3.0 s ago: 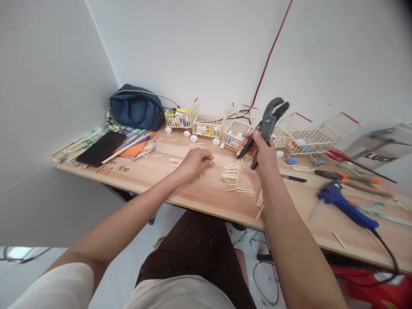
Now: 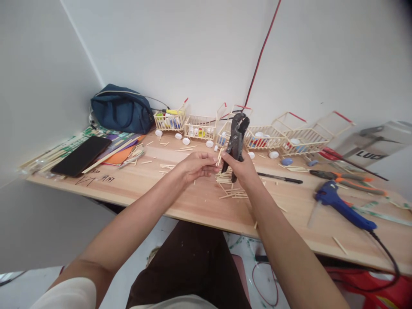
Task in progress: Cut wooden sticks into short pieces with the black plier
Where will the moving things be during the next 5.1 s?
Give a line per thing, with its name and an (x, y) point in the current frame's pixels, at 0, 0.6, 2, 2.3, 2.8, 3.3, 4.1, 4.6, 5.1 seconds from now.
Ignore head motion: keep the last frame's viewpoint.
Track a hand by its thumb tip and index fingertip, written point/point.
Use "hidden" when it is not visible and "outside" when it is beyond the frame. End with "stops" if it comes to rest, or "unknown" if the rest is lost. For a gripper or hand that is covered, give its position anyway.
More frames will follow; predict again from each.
black plier: (236, 143) (231, 145) (238, 143) (239, 143) (240, 141) (238, 139) (236, 140) (226, 142) (207, 171)
short wooden stick: (220, 158) (218, 160) (223, 161) (224, 161) (224, 159) (222, 161) (219, 159) (208, 156) (187, 167)
short wooden stick: (218, 159) (216, 162) (221, 162) (222, 162) (222, 160) (220, 162) (218, 160) (210, 158) (189, 170)
left hand: (223, 160)/(220, 162) (220, 164)/(217, 166) (226, 171)/(225, 167) (223, 168)/(224, 169) (223, 167)/(224, 170) (226, 160)/(223, 165) (226, 161)/(222, 168) (212, 165)/(206, 176) (189, 179)/(186, 189)
right hand: (221, 152)/(223, 155) (218, 155)/(222, 161) (222, 152)/(228, 157) (225, 151)/(229, 156) (225, 150)/(229, 155) (223, 151)/(225, 156) (221, 151)/(225, 157) (216, 153)/(220, 163) (213, 177)/(208, 192)

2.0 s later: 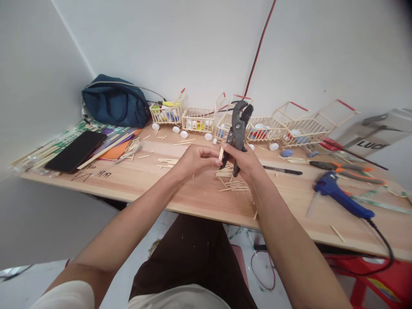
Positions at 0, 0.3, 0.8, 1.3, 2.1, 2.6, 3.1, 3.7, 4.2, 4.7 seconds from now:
black plier: (237, 134) (239, 134) (239, 132) (237, 130) (235, 131) (225, 133) (205, 163) (203, 169) (202, 171) (195, 177)
short wooden stick: (221, 154) (223, 154) (223, 151) (220, 153) (218, 151) (207, 149) (184, 160) (184, 167) (183, 172) (176, 179)
short wooden stick: (220, 154) (221, 154) (221, 152) (219, 154) (217, 152) (208, 150) (186, 163) (186, 169) (185, 174) (179, 180)
left hand: (225, 163)/(224, 160) (222, 160)/(223, 161) (222, 159)/(223, 162) (225, 152)/(222, 158) (225, 152)/(221, 161) (210, 158)/(204, 169) (186, 171)/(184, 182) (182, 177)/(183, 185) (184, 184)/(183, 191) (179, 190)/(174, 199)
right hand: (221, 143)/(227, 149) (223, 142)/(228, 149) (224, 142)/(228, 147) (221, 143)/(224, 149) (220, 143)/(224, 149) (214, 145)/(219, 156) (212, 169)/(207, 185) (209, 177)/(208, 193) (207, 185)/(215, 197) (198, 193)/(222, 201)

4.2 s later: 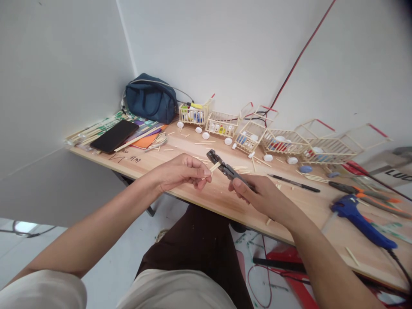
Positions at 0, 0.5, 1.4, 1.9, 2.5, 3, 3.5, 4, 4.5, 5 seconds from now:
black plier: (226, 169) (219, 173) (192, 172) (195, 171) (206, 166) (205, 165) (208, 166) (208, 164) (202, 166) (197, 162)
short wooden stick: (214, 166) (207, 171) (179, 173) (181, 171) (177, 163) (182, 160) (184, 157) (187, 160) (188, 161) (174, 158)
short wooden stick: (216, 167) (209, 172) (180, 174) (183, 172) (188, 169) (192, 165) (196, 161) (197, 161) (192, 163) (183, 161)
left hand: (215, 175)/(211, 182) (208, 180)/(202, 188) (181, 179)/(177, 185) (186, 176)/(183, 181) (182, 171)/(179, 174) (194, 165)/(194, 168) (197, 163)/(197, 166) (194, 163)/(196, 171) (188, 166)/(189, 177) (182, 162)/(185, 167)
right hand: (231, 181)/(234, 195) (222, 187)/(241, 199) (196, 182)/(208, 191) (198, 182)/(211, 187) (208, 176)/(220, 186) (207, 175)/(218, 185) (212, 171)/(211, 189) (210, 173)/(212, 191) (204, 176)/(215, 194) (200, 169)/(210, 190)

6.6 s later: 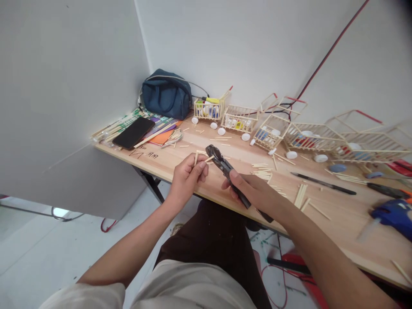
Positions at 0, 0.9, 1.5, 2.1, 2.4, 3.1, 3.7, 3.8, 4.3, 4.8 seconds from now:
left hand: (207, 162)/(208, 163) (205, 168)/(203, 178) (205, 166)/(205, 176) (204, 168)/(207, 175) (206, 167)/(207, 175) (209, 166)/(213, 171) (210, 166)/(213, 171) (209, 166)/(213, 171) (208, 166)/(212, 170) (206, 165)/(208, 172)
right hand: (230, 171)/(225, 191) (226, 177)/(233, 198) (227, 174)/(224, 198) (225, 178)/(232, 201) (227, 175)/(228, 201) (225, 180)/(230, 199) (224, 181)/(234, 200) (223, 181)/(235, 200) (223, 179)/(236, 199) (224, 177)/(229, 195)

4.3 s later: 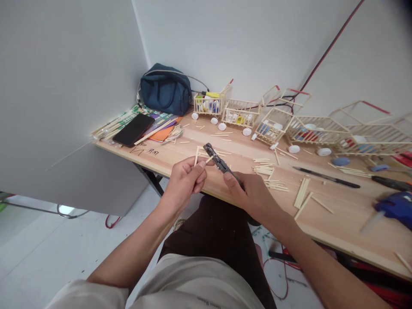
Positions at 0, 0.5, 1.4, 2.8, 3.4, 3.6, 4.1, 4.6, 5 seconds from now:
black plier: (219, 161) (220, 161) (239, 152) (305, 129) (326, 129) (321, 130) (306, 129) (289, 132) (288, 132)
short wooden stick: (196, 156) (196, 155) (196, 155) (278, 137) (287, 141) (284, 142) (273, 145) (266, 147) (266, 148)
short wooden stick: hidden hidden hidden hidden hidden hidden (239, 128) (263, 144) (264, 146)
left hand: (209, 161)/(213, 165) (207, 159)/(209, 167) (208, 160)/(211, 164) (274, 142)/(272, 144) (223, 127)/(225, 128) (217, 134)/(218, 135) (236, 133)/(237, 133) (267, 149)/(262, 149) (268, 150)/(264, 151)
right hand: (224, 174)/(237, 193) (225, 172)/(230, 190) (247, 151)/(234, 174) (280, 137)/(278, 143) (298, 130)/(297, 136) (293, 132)/(294, 137) (281, 136)/(279, 142) (271, 140)/(269, 143) (269, 142)/(270, 141)

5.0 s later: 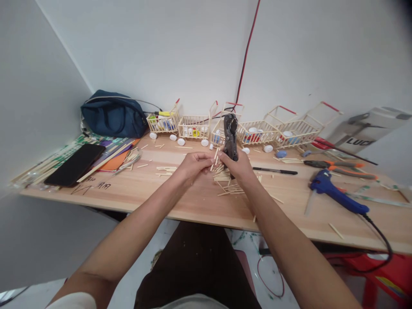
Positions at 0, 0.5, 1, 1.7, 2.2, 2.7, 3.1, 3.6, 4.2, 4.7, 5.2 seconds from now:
black plier: (230, 142) (230, 140) (227, 144) (242, 138) (239, 138) (236, 139) (223, 144) (224, 144) (221, 150) (220, 145) (211, 150)
short wooden stick: (218, 159) (216, 159) (214, 159) (220, 147) (218, 146) (216, 150) (208, 152) (207, 152) (206, 156) (191, 148) (186, 157)
short wooden stick: (214, 158) (214, 159) (212, 158) (219, 147) (216, 146) (215, 149) (206, 151) (205, 150) (204, 153) (192, 145) (187, 154)
left hand: (218, 161)/(217, 162) (217, 162)/(217, 164) (209, 162)/(211, 163) (223, 140)/(222, 143) (214, 142)/(217, 146) (217, 142)/(215, 152) (212, 148)/(206, 159) (212, 146)/(209, 157) (212, 148)/(206, 156) (196, 154)/(192, 162) (185, 165)/(184, 177)
right hand: (218, 153)/(220, 152) (218, 152)/(219, 152) (218, 156)/(220, 157) (224, 145)/(224, 148) (221, 148)/(220, 149) (219, 151)/(216, 154) (210, 157)/(211, 160) (210, 157)/(212, 162) (207, 162)/(210, 162) (211, 156)/(208, 162) (201, 164)/(204, 168)

